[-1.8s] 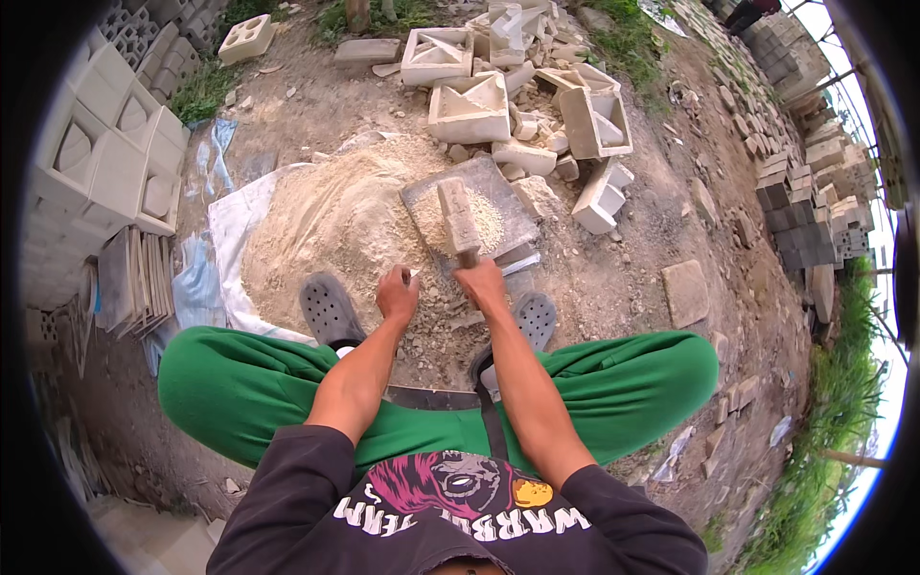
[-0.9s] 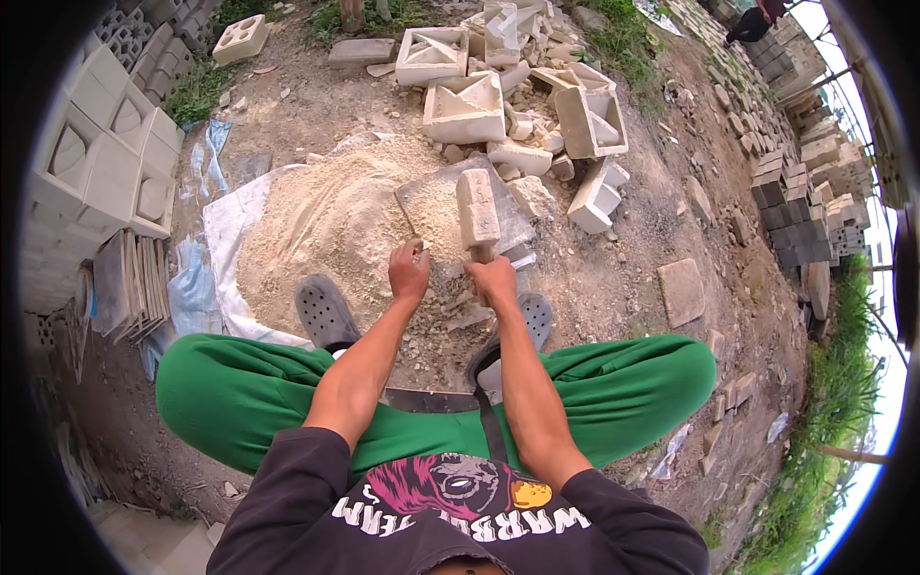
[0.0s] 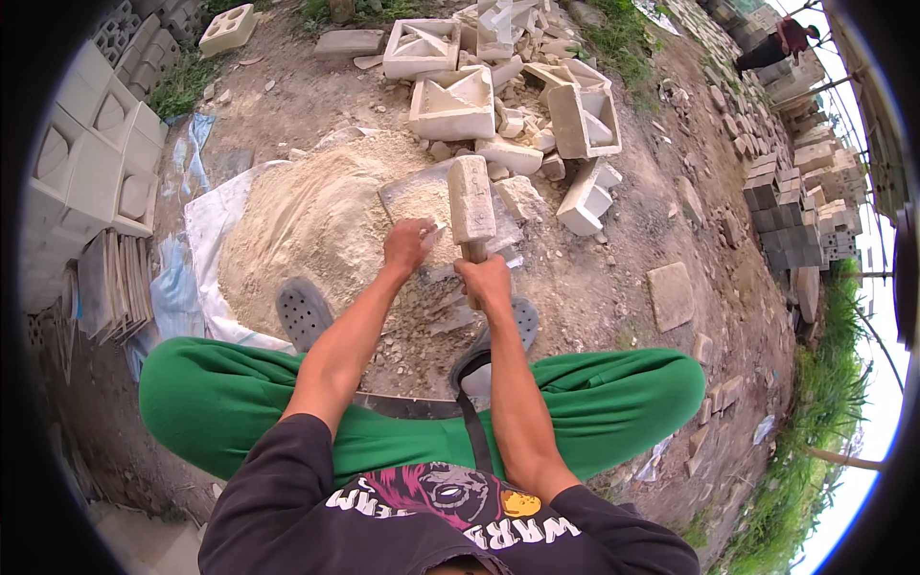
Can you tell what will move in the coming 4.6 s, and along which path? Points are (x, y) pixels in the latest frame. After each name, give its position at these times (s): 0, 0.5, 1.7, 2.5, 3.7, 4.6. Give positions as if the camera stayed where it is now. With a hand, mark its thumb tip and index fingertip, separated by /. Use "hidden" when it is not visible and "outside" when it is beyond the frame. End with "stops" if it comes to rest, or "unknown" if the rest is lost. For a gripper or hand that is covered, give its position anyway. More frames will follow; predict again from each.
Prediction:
wooden mallet: (471, 203) (454, 217) (447, 215) (432, 210) (486, 220) (439, 202)
left hand: (431, 233)/(430, 226) (410, 234)/(407, 226) (420, 245)/(416, 236) (404, 246)/(402, 235) (424, 249)/(417, 237) (411, 240)/(408, 232)
right hand: (458, 263)/(466, 267) (448, 271)/(459, 280) (447, 272)/(461, 278) (431, 265)/(444, 264) (471, 273)/(480, 282) (440, 260)/(450, 264)

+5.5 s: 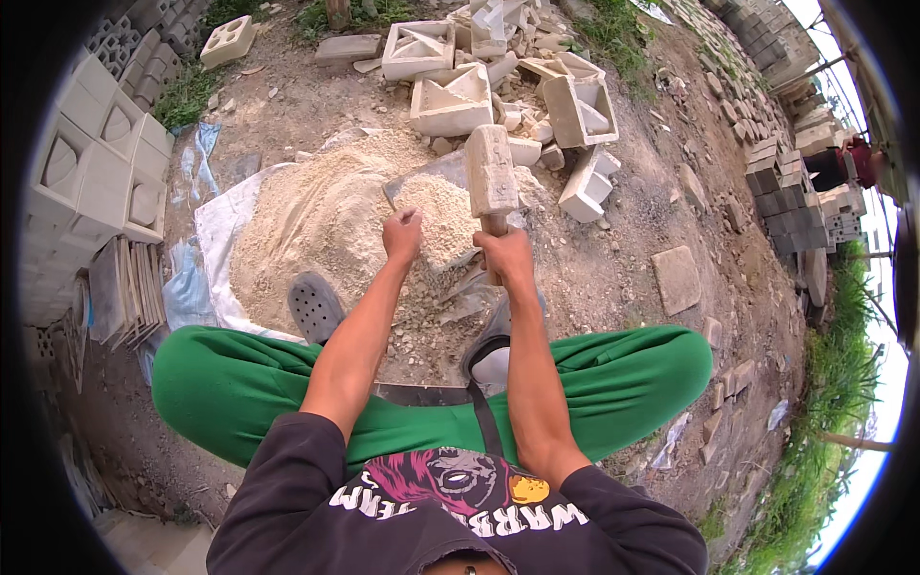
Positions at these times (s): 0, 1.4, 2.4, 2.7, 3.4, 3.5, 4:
wooden mallet: (490, 174) (525, 184) (431, 241) (419, 246) (425, 243) (420, 243) (413, 247)
dark grey square tile: (450, 210) (452, 204) (374, 199) (364, 195) (356, 202) (351, 202) (345, 206)
left hand: (420, 216)/(414, 213) (420, 226)/(428, 238) (333, 219)/(345, 233) (323, 215)/(335, 228) (315, 223)/(327, 236) stops
right hand: (477, 238)/(484, 246) (503, 241)/(507, 246) (419, 297)/(426, 298) (417, 302)/(424, 304) stops

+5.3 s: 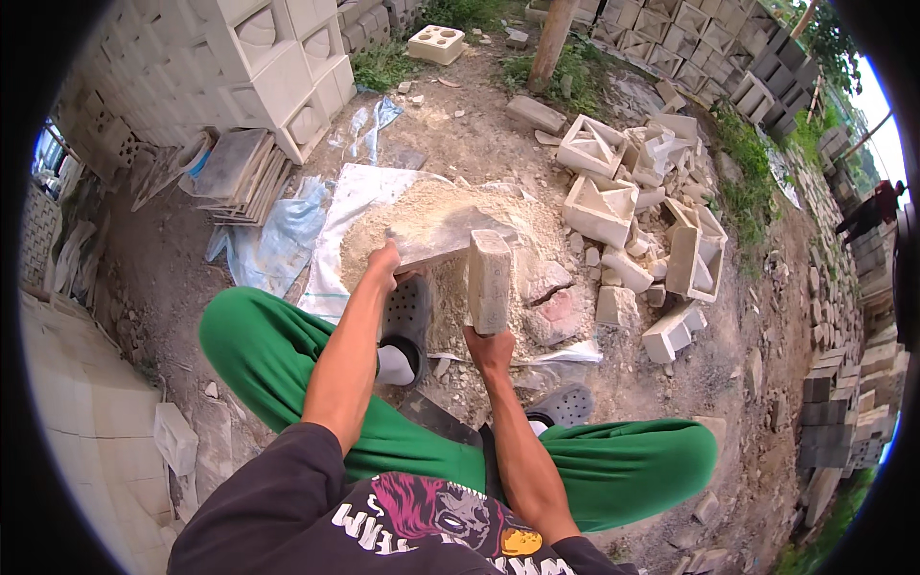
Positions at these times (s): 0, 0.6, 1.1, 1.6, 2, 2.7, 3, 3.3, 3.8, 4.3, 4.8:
wooden mallet: (490, 283) (514, 289) (508, 292) (552, 295) (614, 326) (567, 324) (574, 325) (578, 309) (580, 286) stops
dark grey square tile: (446, 237) (452, 247) (462, 239) (489, 245) (560, 287) (550, 295) (558, 299) stops
left hand: (389, 236)/(397, 251) (410, 243)/(413, 257) (421, 236)/(424, 251) (465, 246)/(450, 244) (530, 292)/(513, 277) (520, 333)/(511, 301) (527, 327)/(511, 301) (535, 307)/(528, 290) (554, 281)/(554, 269) (606, 206)/(602, 188) (623, 212)/(616, 192)
right hand: (467, 326)/(480, 327) (476, 328)/(484, 328) (480, 333)/(488, 332) (508, 334)/(510, 340) (569, 353)/(567, 360) (527, 358)/(527, 372) (534, 360)/(540, 369) (552, 352)/(562, 353) (581, 344)/(587, 345) (658, 224)/(664, 230) (691, 206)/(698, 207)

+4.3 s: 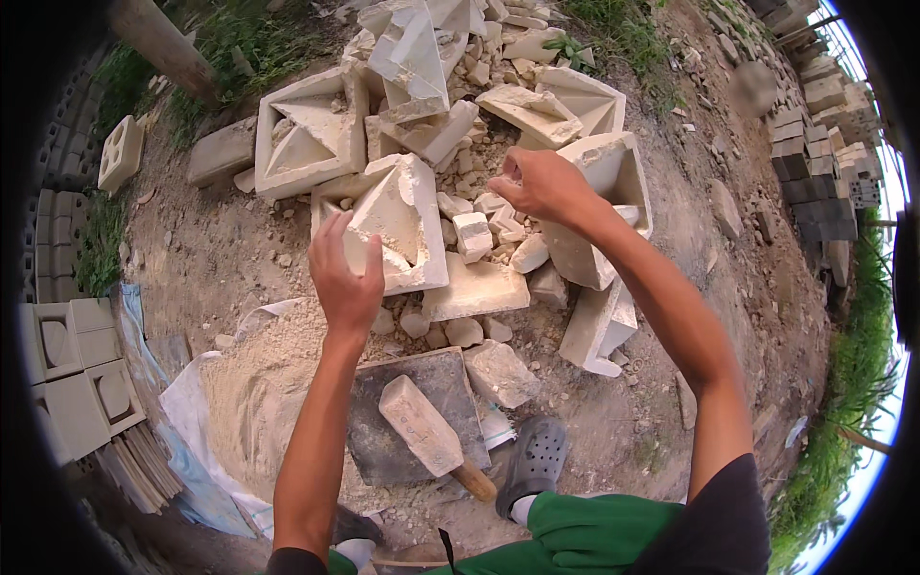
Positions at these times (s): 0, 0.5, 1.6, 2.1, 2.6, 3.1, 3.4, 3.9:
flat cream block fragment: hidden hidden hidden hidden (527, 4) (558, 30) (570, 156) (460, 401)
left hand: (374, 244)/(348, 218) (424, 183)/(393, 160) (420, 193)/(395, 170) (420, 196)/(398, 174) (421, 198)/(397, 173) (417, 193)/(393, 164) (420, 167)/(387, 149) (362, 272)/(341, 248)
right hand: (488, 189)/(508, 180) (536, 77)/(547, 67) (531, 37)/(538, 27) (505, 33)/(516, 24) (518, 10)/(533, 13) (584, 3)/(563, 14) (587, 136)/(577, 141) (476, 431)/(489, 393)

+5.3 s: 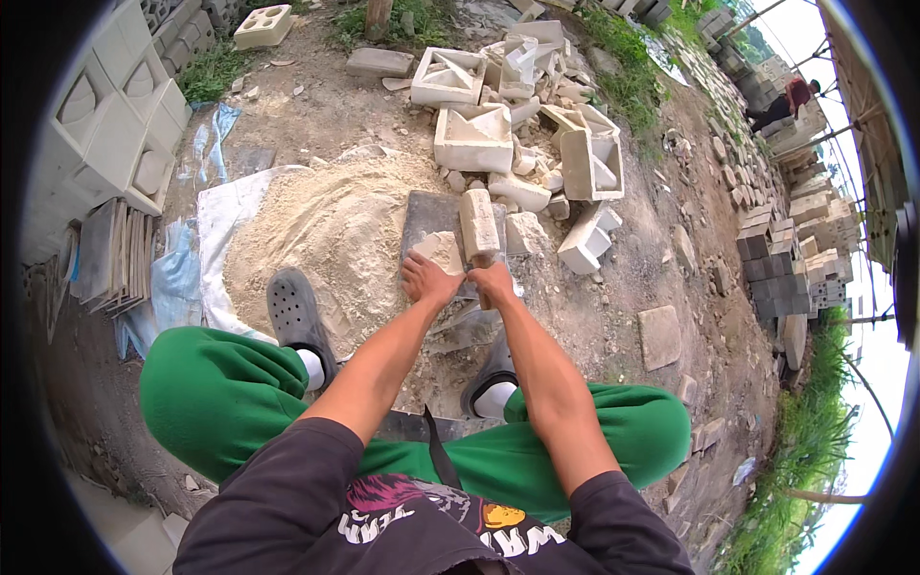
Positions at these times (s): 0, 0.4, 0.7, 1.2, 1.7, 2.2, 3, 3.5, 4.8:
wooden mallet: (479, 227) (491, 239) (473, 246) (480, 250) (503, 247) (480, 261) (469, 229) (468, 223) (463, 249)
flat cream block fragment: (438, 254) (425, 258) (414, 260) (429, 257) (420, 260) (407, 265) (417, 261) (413, 263) (426, 260)
left hand: (467, 278)/(411, 251) (426, 294)/(401, 240) (418, 288)/(393, 241) (439, 280)/(415, 239) (425, 255)/(403, 245) (408, 259)/(393, 251) (415, 291)/(408, 246) (406, 296)/(404, 250) (417, 287)/(419, 247)
right hand: (471, 276)/(483, 278) (472, 280)/(480, 288) (461, 295)/(474, 299) (463, 295)/(473, 297) (482, 284)/(496, 282) (467, 303)/(476, 297) (451, 275)/(460, 273) (449, 272)/(458, 272) (456, 294)/(467, 293)

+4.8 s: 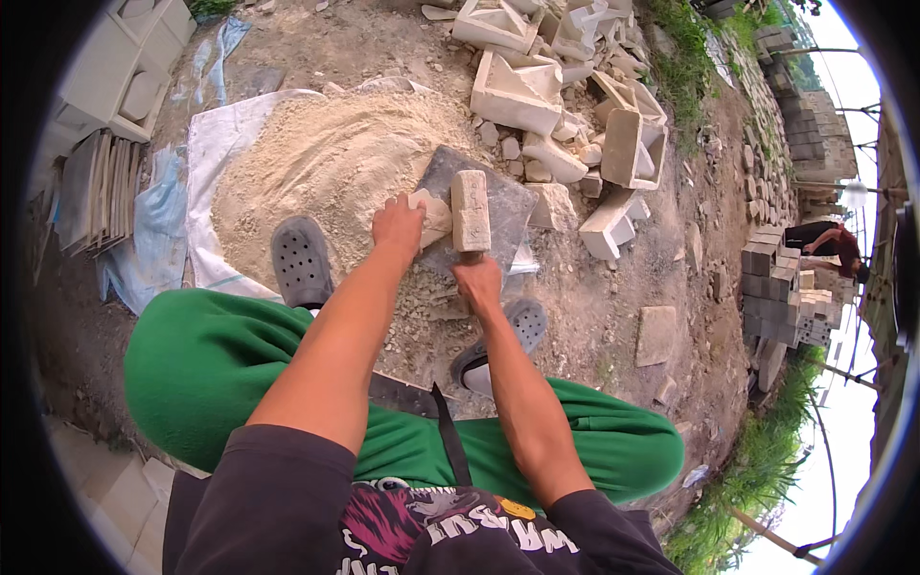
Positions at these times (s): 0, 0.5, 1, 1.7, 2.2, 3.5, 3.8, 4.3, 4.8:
wooden mallet: (470, 213) (472, 229) (461, 222) (457, 205) (451, 210) (519, 209) (492, 219) (473, 201) (472, 202)
flat cream block fragment: (427, 217) (426, 223) (419, 220) (410, 221) (408, 219) (412, 218) (410, 219) (413, 220) (417, 220)
right hand: (456, 259)/(467, 258) (448, 274)/(462, 273) (449, 263)/(458, 260) (441, 260)/(450, 260) (440, 264)/(448, 261) (489, 256)/(501, 256) (475, 270)/(484, 266) (456, 253)/(462, 250) (451, 255)/(456, 251)

